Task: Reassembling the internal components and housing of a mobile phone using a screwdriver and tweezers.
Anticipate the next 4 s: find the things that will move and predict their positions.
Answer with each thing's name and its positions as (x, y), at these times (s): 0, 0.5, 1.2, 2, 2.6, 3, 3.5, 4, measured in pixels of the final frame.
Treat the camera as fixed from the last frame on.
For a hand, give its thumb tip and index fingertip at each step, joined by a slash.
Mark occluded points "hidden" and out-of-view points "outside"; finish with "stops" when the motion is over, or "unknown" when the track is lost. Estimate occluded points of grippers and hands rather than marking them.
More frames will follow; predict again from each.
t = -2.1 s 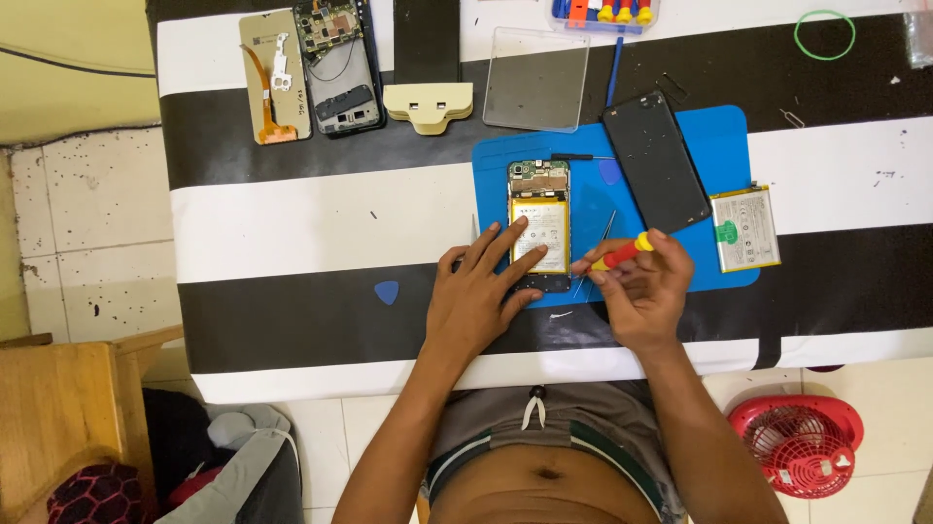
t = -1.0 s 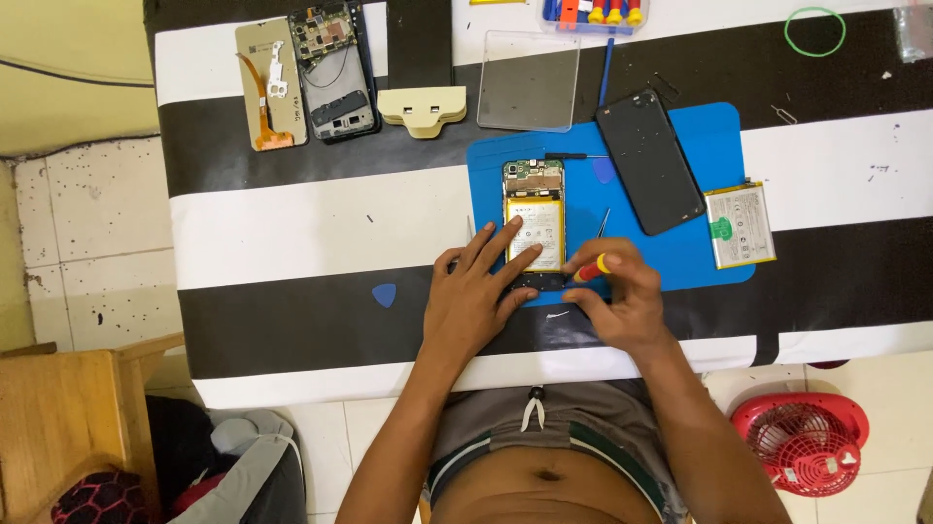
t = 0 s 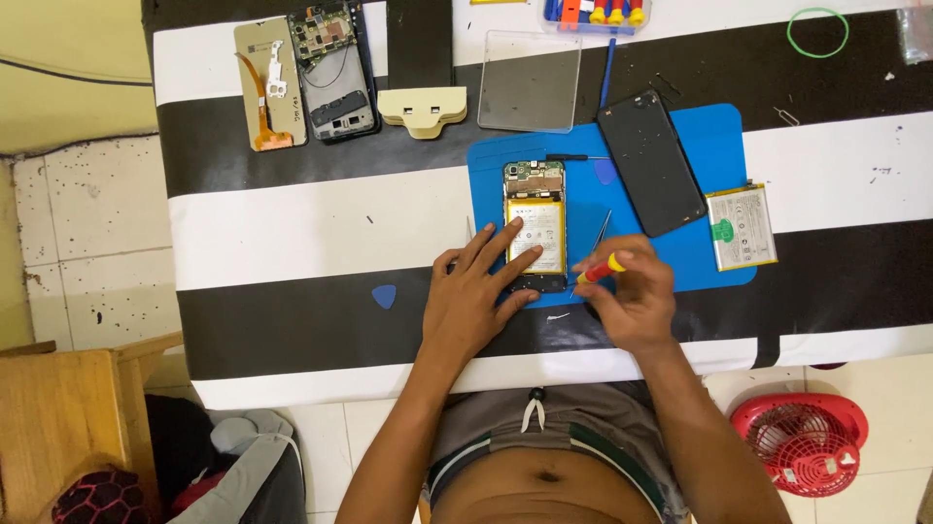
red and yellow screwdriver: (596, 271) (601, 272) (606, 265) (607, 258) (582, 255) (584, 256) (585, 264) (564, 265)
right hand: (585, 282)/(620, 249) (605, 279)/(624, 253) (590, 274)/(628, 236) (595, 274)/(635, 227) (568, 267)/(611, 228) (567, 267)/(615, 236) (565, 268)/(616, 242) (551, 276)/(574, 254)

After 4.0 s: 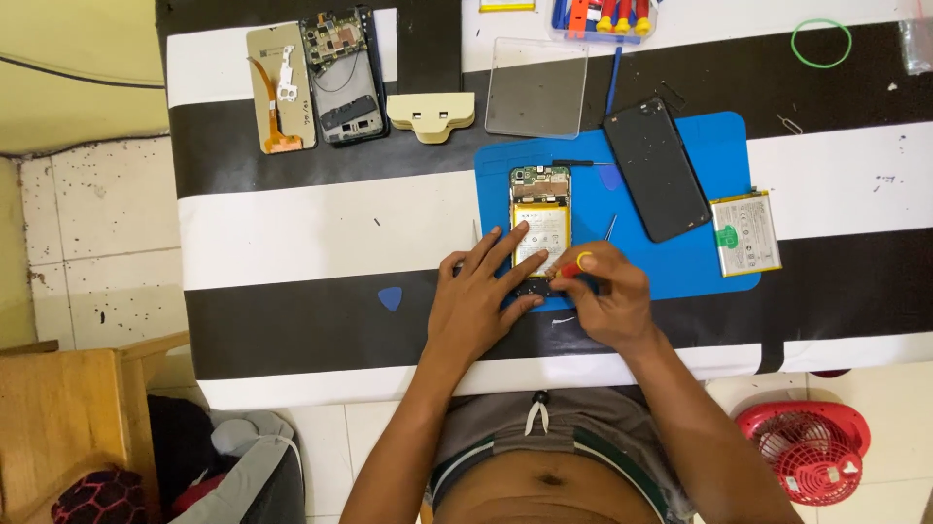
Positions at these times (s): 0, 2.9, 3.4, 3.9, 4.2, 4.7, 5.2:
red and yellow screwdriver: (570, 269) (580, 261) (577, 262) (587, 272) (585, 276) (567, 295) (578, 280)
right hand: (556, 280)/(580, 258) (575, 274)/(594, 250) (566, 281)/(590, 243) (569, 289)/(611, 252) (565, 290)/(606, 259) (559, 299)/(565, 294) (568, 293)/(593, 268)

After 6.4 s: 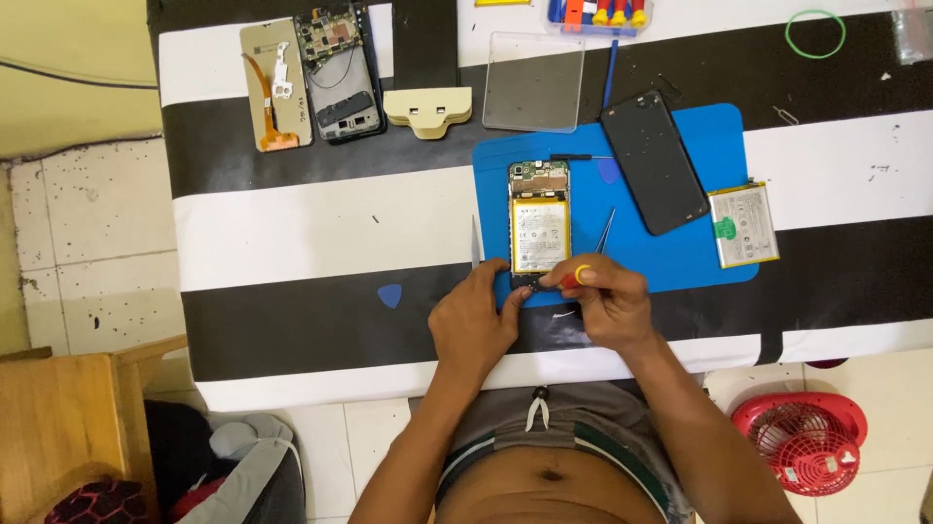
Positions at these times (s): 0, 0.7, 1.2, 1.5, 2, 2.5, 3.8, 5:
red and yellow screwdriver: (570, 279) (578, 271) (577, 269) (579, 275) (579, 270) (575, 269) (565, 267) (556, 264)
right hand: (568, 285)/(579, 274) (571, 282)/(599, 255) (579, 278)/(597, 249) (577, 282)/(594, 259) (576, 284)/(595, 252) (570, 290)/(593, 257) (549, 277)/(591, 243) (544, 285)/(567, 250)

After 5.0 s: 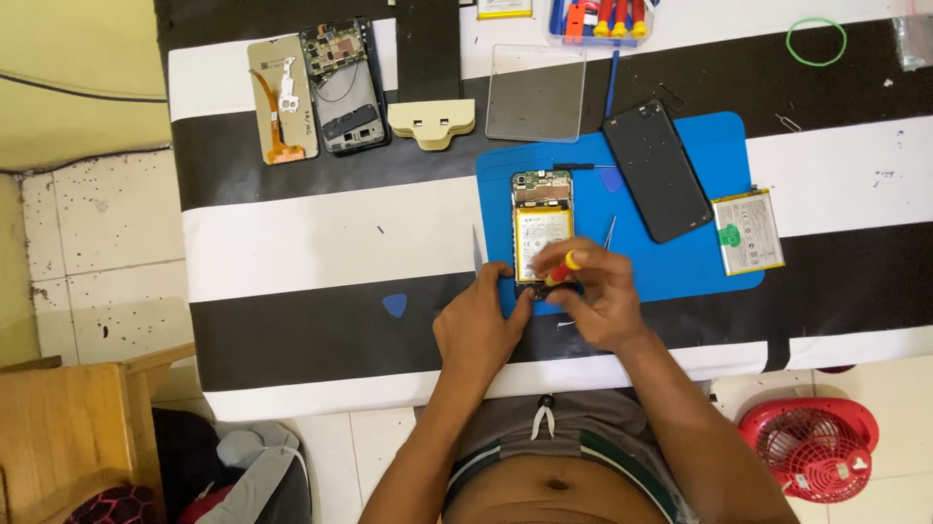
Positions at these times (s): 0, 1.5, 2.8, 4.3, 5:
right hand: (548, 292)/(571, 257) (553, 279)/(576, 242) (559, 282)/(588, 239) (550, 298)/(566, 276) (550, 301)/(565, 274)

